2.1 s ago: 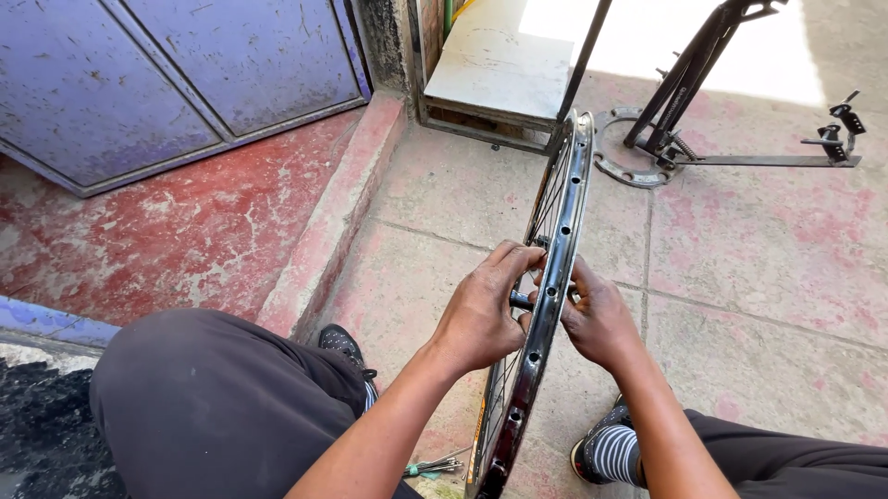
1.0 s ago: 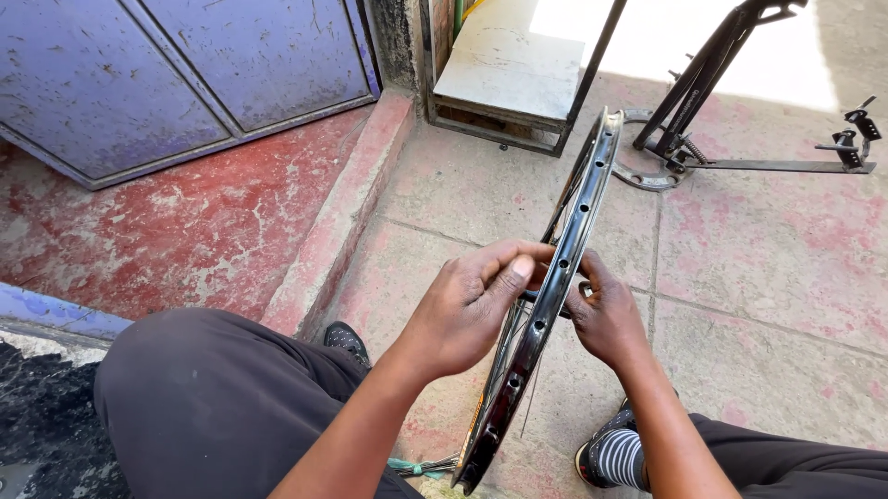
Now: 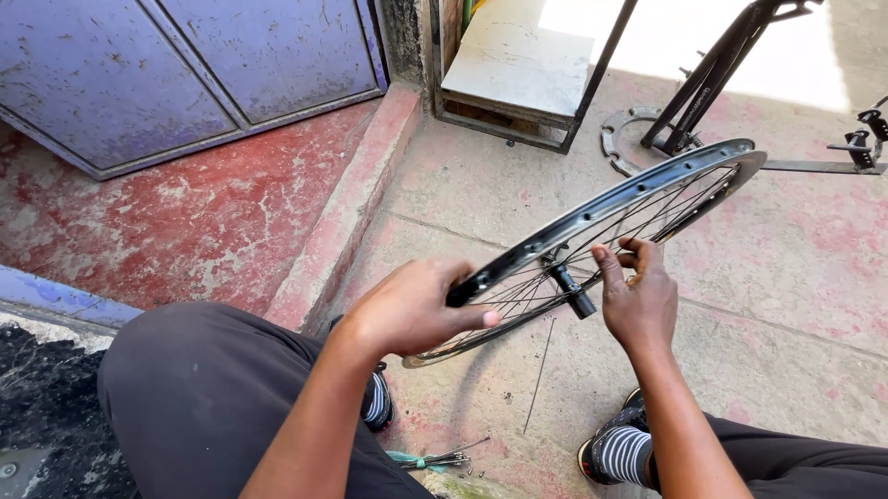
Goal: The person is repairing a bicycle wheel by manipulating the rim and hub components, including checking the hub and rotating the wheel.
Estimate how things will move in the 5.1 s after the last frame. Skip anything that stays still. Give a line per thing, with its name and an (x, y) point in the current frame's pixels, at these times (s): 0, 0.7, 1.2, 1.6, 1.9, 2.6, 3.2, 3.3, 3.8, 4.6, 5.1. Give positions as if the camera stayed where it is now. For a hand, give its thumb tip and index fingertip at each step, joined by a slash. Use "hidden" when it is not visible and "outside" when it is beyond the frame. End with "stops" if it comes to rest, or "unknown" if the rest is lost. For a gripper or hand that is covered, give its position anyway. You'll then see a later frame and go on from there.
black spoked bicycle wheel: (569, 266) (585, 297) (563, 289) (523, 246) (542, 233) (583, 243) (591, 235) (592, 234) (559, 235) (549, 278) (533, 267)
left hand: (490, 319)/(474, 295) (562, 357)/(585, 339) (616, 346)/(618, 331) (522, 201)/(528, 199) (555, 214)/(538, 170) (586, 316)/(592, 264) (560, 354)/(549, 328) (579, 337)/(566, 309) (551, 293)/(565, 224) (574, 273)/(558, 233) (549, 256)/(538, 218)
right hand: (594, 247)/(618, 246) (610, 253)/(621, 255) (582, 291)/(583, 276) (542, 296)/(532, 338) (578, 281)/(551, 325) (589, 268)/(581, 272) (601, 258)/(586, 255) (601, 256)/(593, 245) (566, 282)/(558, 288) (555, 266)/(540, 280) (567, 289)/(555, 288)

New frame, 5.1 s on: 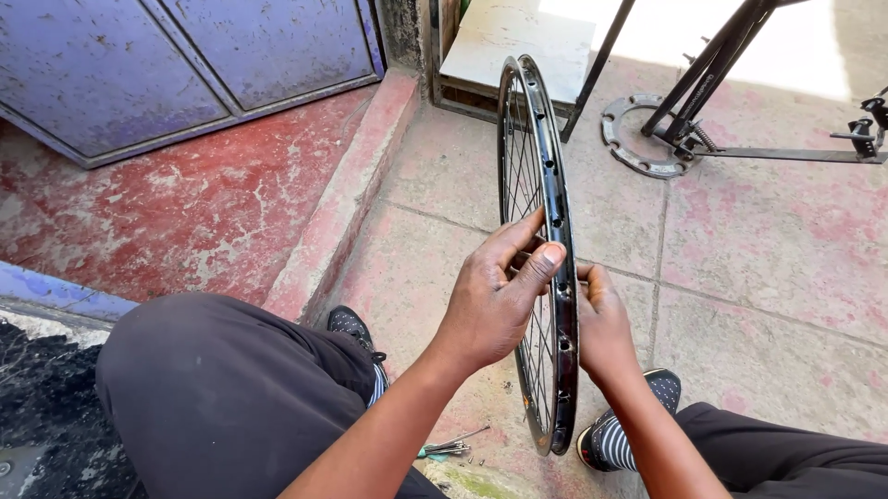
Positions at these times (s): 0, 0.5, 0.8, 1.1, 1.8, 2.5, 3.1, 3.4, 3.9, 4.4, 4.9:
black spoked bicycle wheel: (538, 255) (524, 252) (520, 250) (529, 249) (541, 238) (546, 229) (534, 239) (534, 238) (526, 258) (517, 267) (520, 260)
silver ring-shaped spoke wrench: hidden hidden hidden hidden (585, 286) (600, 286) (611, 284) (577, 301) (573, 312) (553, 311) (556, 309)
left hand: (559, 244)/(546, 205) (553, 242)/(512, 172) (528, 231)/(503, 171) (549, 233)/(518, 226) (537, 250)/(552, 213) (554, 264)/(533, 327) (535, 226)/(549, 198) (541, 236)/(542, 184) (540, 239)/(540, 176) (533, 233)/(541, 194) (530, 298)/(522, 206)
right hand: (572, 278)/(559, 277) (532, 311)/(527, 327) (528, 283)/(523, 284) (538, 285)/(535, 280) (542, 258)/(550, 235) (577, 247)/(563, 244) (580, 249)/(573, 257) (530, 289)/(533, 278) (522, 299)/(528, 310) (507, 293)/(511, 305) (509, 307)/(509, 319)

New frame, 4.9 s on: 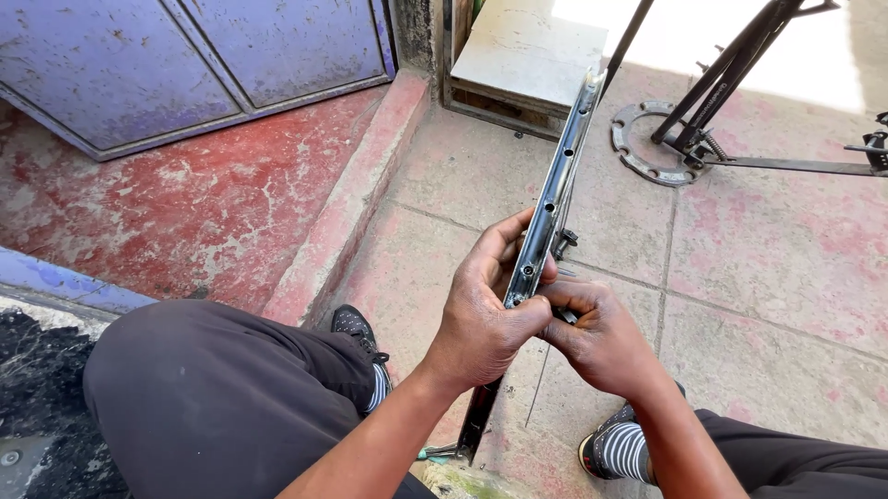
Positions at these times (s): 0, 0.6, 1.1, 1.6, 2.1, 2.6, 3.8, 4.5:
black spoked bicycle wheel: (531, 266) (545, 288) (541, 287) (556, 301) (553, 293) (552, 293) (562, 289) (555, 286)
silver ring-shaped spoke wrench: (566, 316) (597, 287) (578, 266) (604, 277) (631, 287) hidden (603, 288) (601, 288)
left hand: (542, 304)/(536, 212) (553, 310)/(565, 251) (542, 308)/(564, 256) (566, 331)/(577, 304) (583, 298)/(579, 268) (586, 292)/(583, 292) (580, 312)/(585, 293) (574, 303)/(583, 283)
right hand: (519, 313)/(519, 324) (562, 282)/(565, 278) (561, 287)/(570, 245) (659, 239)/(662, 227) (618, 304)/(629, 264) (546, 334)/(534, 343) (589, 318)/(595, 263) (586, 324)/(597, 259)

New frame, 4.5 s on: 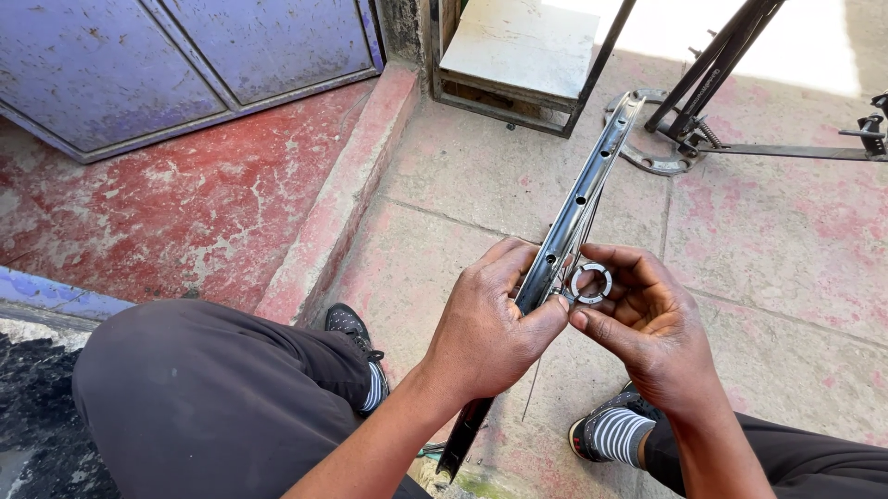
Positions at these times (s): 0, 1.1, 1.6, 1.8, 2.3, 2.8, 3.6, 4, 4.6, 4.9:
black spoked bicycle wheel: (541, 283) (538, 283) (542, 285) (541, 285) (534, 281) (541, 283) (554, 290) (560, 292) (538, 282) (537, 283)
silver ring-shaped spoke wrench: (590, 283) (612, 279) (587, 265) (573, 266) (565, 265) hidden hidden hidden hidden hidden
left hand: (560, 299)/(570, 278) (554, 299)/(565, 273) (564, 300)/(564, 238) (552, 307)/(566, 232) (545, 304)/(558, 227) (552, 306)/(562, 229) (563, 310)/(575, 236) (570, 315)/(581, 239) (541, 302)/(556, 226) (540, 306)/(556, 222)
right hand: (575, 319)/(586, 253) (645, 265)/(570, 265) (603, 257)/(573, 264) (566, 258)/(543, 257) (558, 256)/(559, 273) (573, 265)/(533, 259) (600, 259)/(547, 258) (573, 311)/(546, 277) (565, 276)/(526, 245) (545, 270)/(573, 279)

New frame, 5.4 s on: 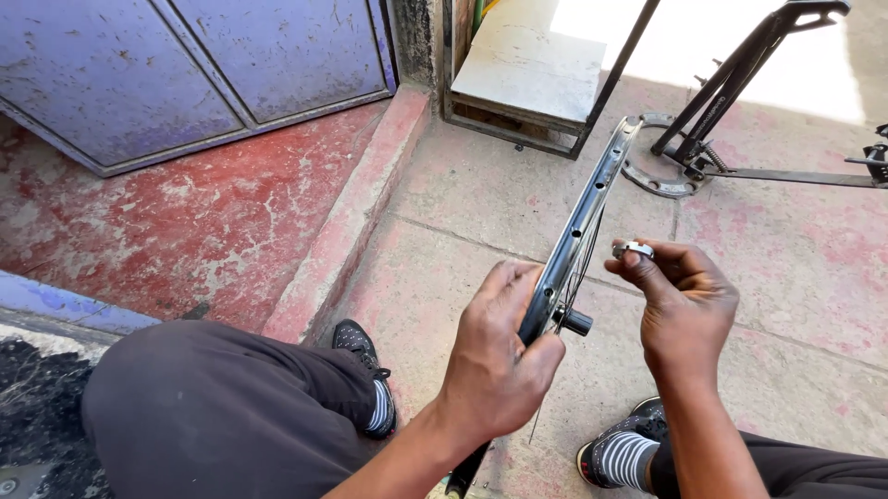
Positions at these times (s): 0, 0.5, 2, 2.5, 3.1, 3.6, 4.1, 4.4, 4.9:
black spoked bicycle wheel: (547, 304) (533, 299) (544, 304) (555, 303) (542, 302) (525, 304) (532, 301) (536, 302) (527, 305)
silver ring-shaped spoke wrench: (635, 251) (557, 283) hidden hidden hidden hidden hidden hidden (649, 273)
left hand: (541, 335)/(563, 310) (536, 319)/(550, 254) (546, 334)/(554, 250) (556, 334)/(558, 263) (548, 320)/(550, 258) (535, 326)/(548, 275) (549, 320)/(556, 288) (555, 319)/(567, 277) (541, 311)/(554, 291)
right hand: (626, 253)/(638, 246) (552, 288)/(554, 269) (542, 309)/(533, 288) (548, 293)/(551, 270) (551, 286)/(576, 301) (533, 309)/(539, 321) (539, 299)/(539, 303) (542, 302)/(540, 301) (635, 258)/(651, 249)

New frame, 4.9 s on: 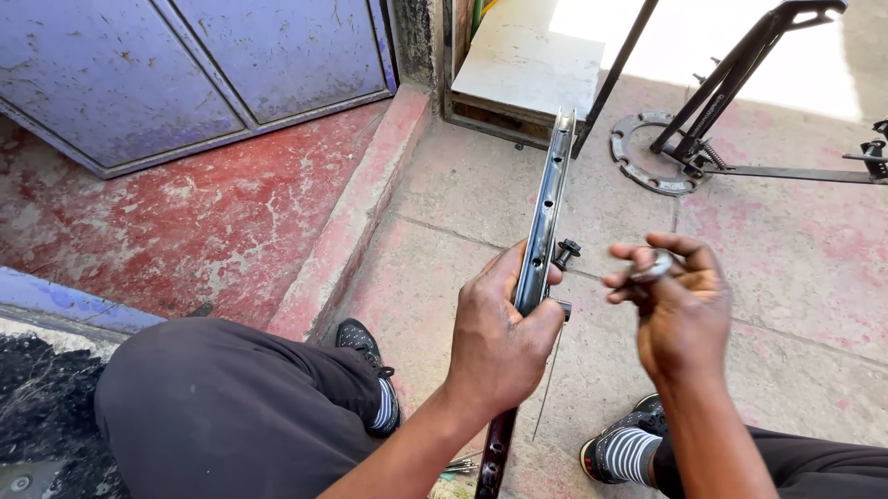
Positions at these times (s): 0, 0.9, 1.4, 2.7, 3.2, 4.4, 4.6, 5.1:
black spoked bicycle wheel: (531, 299) (562, 295) (556, 302) (568, 302) (551, 295) (557, 302) (564, 303) (565, 303)
silver ring-shaped spoke wrench: (651, 268) (595, 260) (590, 259) hidden hidden hidden hidden hidden
left hand: (545, 305)/(557, 285) (578, 327)/(543, 279) (561, 334)/(573, 244) (575, 347)/(587, 243) (560, 331)/(562, 228) (564, 339)/(569, 239) (575, 345)/(577, 248) (575, 353)/(573, 253)
right hand: (636, 253)/(652, 243) (599, 255)/(607, 247) (580, 250)/(584, 277) (552, 289)/(543, 271) (560, 269)/(585, 276) (554, 289)/(585, 288) (583, 279)/(609, 288) (566, 273)/(591, 285)

